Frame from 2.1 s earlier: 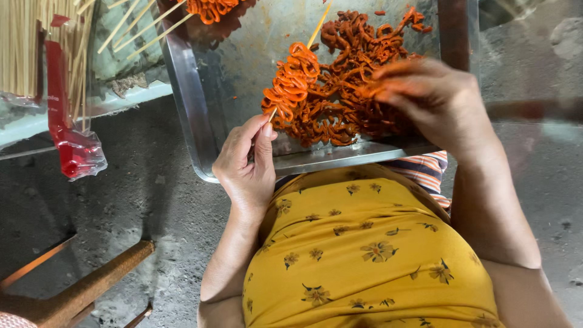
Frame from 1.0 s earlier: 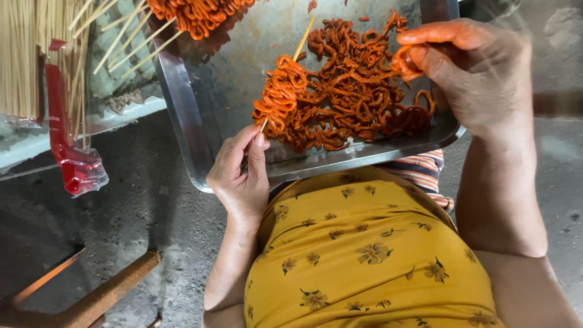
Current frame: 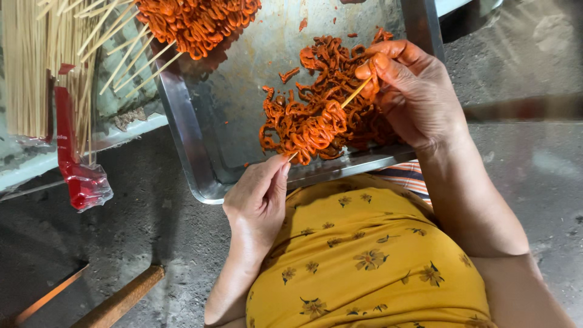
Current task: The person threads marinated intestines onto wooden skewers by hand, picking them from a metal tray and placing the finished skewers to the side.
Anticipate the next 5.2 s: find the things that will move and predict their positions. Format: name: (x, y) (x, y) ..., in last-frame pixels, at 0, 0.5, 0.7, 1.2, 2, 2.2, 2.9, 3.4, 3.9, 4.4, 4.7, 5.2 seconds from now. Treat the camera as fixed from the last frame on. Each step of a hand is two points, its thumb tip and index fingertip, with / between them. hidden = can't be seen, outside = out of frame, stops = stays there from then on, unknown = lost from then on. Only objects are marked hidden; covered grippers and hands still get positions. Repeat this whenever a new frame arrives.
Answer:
wooden skewer with threaded intestines: (317, 130) (316, 132) (314, 131) (311, 132) (311, 131) (311, 131) (311, 133) (309, 130) (314, 124) (295, 119) (309, 127) (316, 129)
orange marinated intestine strand: (369, 80) (367, 84) (367, 82) (364, 79) (362, 80) (363, 80) (358, 81) (358, 85) (354, 85) (341, 78) (363, 77) (363, 85)
left hand: (286, 164)/(280, 156) (284, 164)/(278, 157) (281, 169)/(277, 160) (280, 168)/(275, 159) (281, 170)/(274, 160) (280, 170)/(273, 160) (282, 173)/(273, 160) (274, 166)/(269, 157) (284, 161)/(281, 151) (265, 159)/(259, 151) (278, 161)/(271, 151) (284, 162)/(278, 154)
right hand: (386, 60)/(378, 48) (383, 68)/(377, 61) (378, 68)/(378, 57) (380, 71)/(375, 55) (380, 70)/(384, 61) (380, 69)/(384, 60) (378, 74)/(376, 66) (377, 75)/(378, 66) (373, 84)/(374, 71) (384, 94)/(387, 83) (408, 64)/(409, 56) (388, 74)/(385, 64)

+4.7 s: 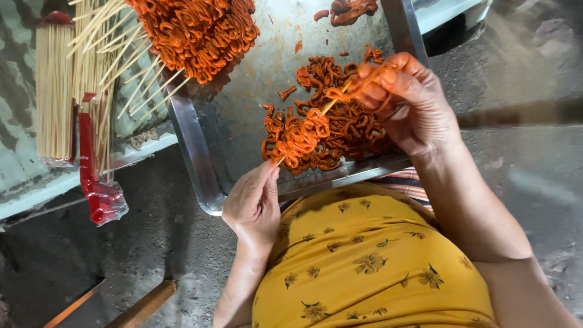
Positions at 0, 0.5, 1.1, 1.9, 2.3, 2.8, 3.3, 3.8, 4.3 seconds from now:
wooden skewer with threaded intestines: (303, 136) (309, 137) (300, 130) (307, 135) (305, 134) (310, 136) (303, 127) (314, 134) (317, 133)
orange marinated intestine strand: (350, 87) (352, 95) (345, 90) (348, 98) (344, 95) (341, 105) (332, 94) (346, 99) (350, 93)
right hand: (390, 74)/(391, 66) (373, 83)/(371, 74) (376, 86)/(365, 76) (370, 81)/(360, 82) (360, 91)/(357, 85) (362, 100)/(356, 92) (355, 114)/(355, 92) (392, 72)/(391, 65) (379, 81)/(375, 74)

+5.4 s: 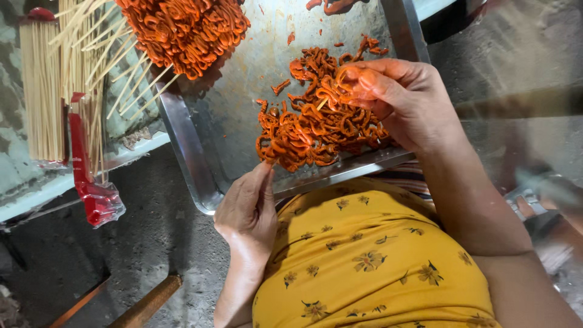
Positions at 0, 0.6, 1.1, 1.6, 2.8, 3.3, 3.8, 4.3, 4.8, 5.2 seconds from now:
wooden skewer with threaded intestines: (299, 130) (306, 131) (302, 131) (302, 131) (304, 117) (266, 107) (262, 108) (256, 103) stops
orange marinated intestine strand: (333, 89) (338, 89) (330, 87) (324, 91) (318, 98) (272, 86) (269, 86) (261, 81) hidden hidden
long orange intestine strand: hidden hidden hidden hidden hidden (333, 109) (322, 110) (331, 100) (348, 84) (353, 83)
left hand: (270, 174)/(264, 164) (273, 172)/(267, 165) (271, 174)/(265, 165) (273, 177)/(271, 165) (276, 163)/(272, 156) (245, 153)/(240, 147) stops
right hand: (371, 76)/(360, 68) (367, 76)/(358, 66) (354, 83)/(354, 70) (343, 98)/(340, 79) (374, 82)/(356, 77) (361, 108)/(357, 99) (343, 104)/(347, 93) (363, 84)/(366, 74) (368, 62)/(370, 64) (383, 63)/(380, 61)

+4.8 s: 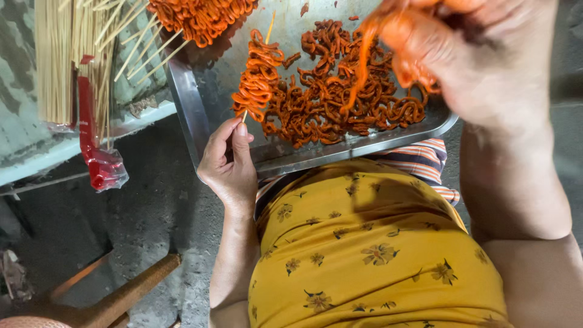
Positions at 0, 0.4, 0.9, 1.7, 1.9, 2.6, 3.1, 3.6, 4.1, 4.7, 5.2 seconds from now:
wooden skewer with threaded intestines: (258, 75) (259, 74) (258, 77) (264, 80) (265, 81) (272, 85) (284, 93) (293, 98) (294, 98) (309, 103) (312, 104)
long orange intestine strand: (369, 44) (372, 44) (351, 37) outside stops
orange marinated intestine strand: hidden hidden hidden (331, 83) (346, 75) (357, 62) (360, 57) (369, 55) (369, 53) (363, 47) (358, 53)
left hand: (242, 126)/(238, 118) (243, 127)/(239, 117) (241, 132)/(237, 123) (244, 132)/(239, 123) (243, 132)/(238, 124) (249, 135)/(244, 126) (257, 140)/(251, 130) (262, 142)/(257, 133) (264, 141)/(260, 131) (275, 143)/(268, 133) (276, 144)/(270, 135)
right hand: (393, 21)/(394, 25) (409, 24)/(405, 24) (393, 30)/(397, 17) (342, 84)/(345, 71) (356, 74)/(353, 55) (367, 71)/(361, 48) (375, 54)/(370, 39) (386, 43)/(357, 27) (376, 48)/(372, 28) (380, 40)/(377, 31) (375, 44)/(370, 37)

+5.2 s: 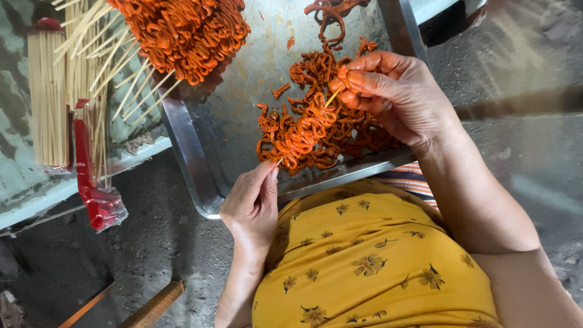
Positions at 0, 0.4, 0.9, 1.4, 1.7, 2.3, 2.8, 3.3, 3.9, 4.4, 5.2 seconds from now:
wooden skewer with threaded intestines: (306, 130) (304, 132) (296, 126) (301, 128) (301, 131) (295, 135) (295, 133) (296, 130) (302, 119) (272, 107) (265, 102)
orange marinated intestine strand: (344, 84) (340, 92) (335, 77) (331, 83) (334, 86) (330, 92) (327, 92) (321, 99) (319, 97) (280, 79) hidden
left hand: (276, 169)/(269, 161) (269, 173)/(265, 164) (269, 169)/(262, 160) (272, 170)/(265, 162) (271, 175)/(264, 169) (265, 182)/(259, 175) (265, 178)/(259, 170) (268, 171)/(261, 161) (274, 163)/(268, 156) (253, 157)/(247, 151) (249, 154)/(243, 149)
right hand: (359, 75)/(354, 69) (352, 86)/(347, 76) (362, 78)/(339, 71) (360, 77)/(351, 68) (361, 78)/(351, 69) (355, 84)/(346, 72) (353, 83)/(343, 73) (341, 92)/(329, 86) (349, 87)/(341, 75) (379, 126)/(368, 111) (336, 124)/(328, 115)

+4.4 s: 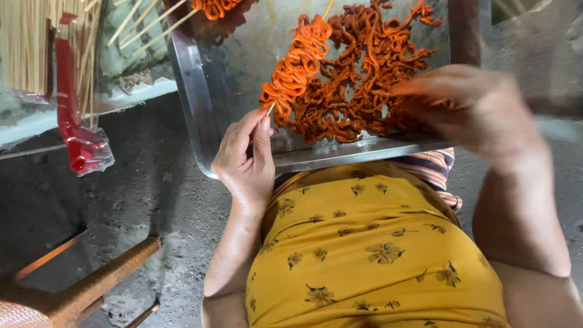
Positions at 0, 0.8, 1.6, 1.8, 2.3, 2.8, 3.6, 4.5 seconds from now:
wooden skewer with threaded intestines: (297, 66) (291, 58) (286, 62) (285, 62) (286, 65) (291, 69) (292, 70) (297, 70)
orange marinated intestine piece: hidden hidden (381, 76) (398, 63) (440, 95) (384, 66) (388, 88) (388, 68)
right hand: (408, 108)/(401, 88) (362, 97)/(354, 87) (385, 81)/(392, 65) (429, 63)/(425, 46) (442, 123)/(430, 109) (375, 78)/(382, 68) (398, 83)/(382, 65) (399, 88)/(399, 78)

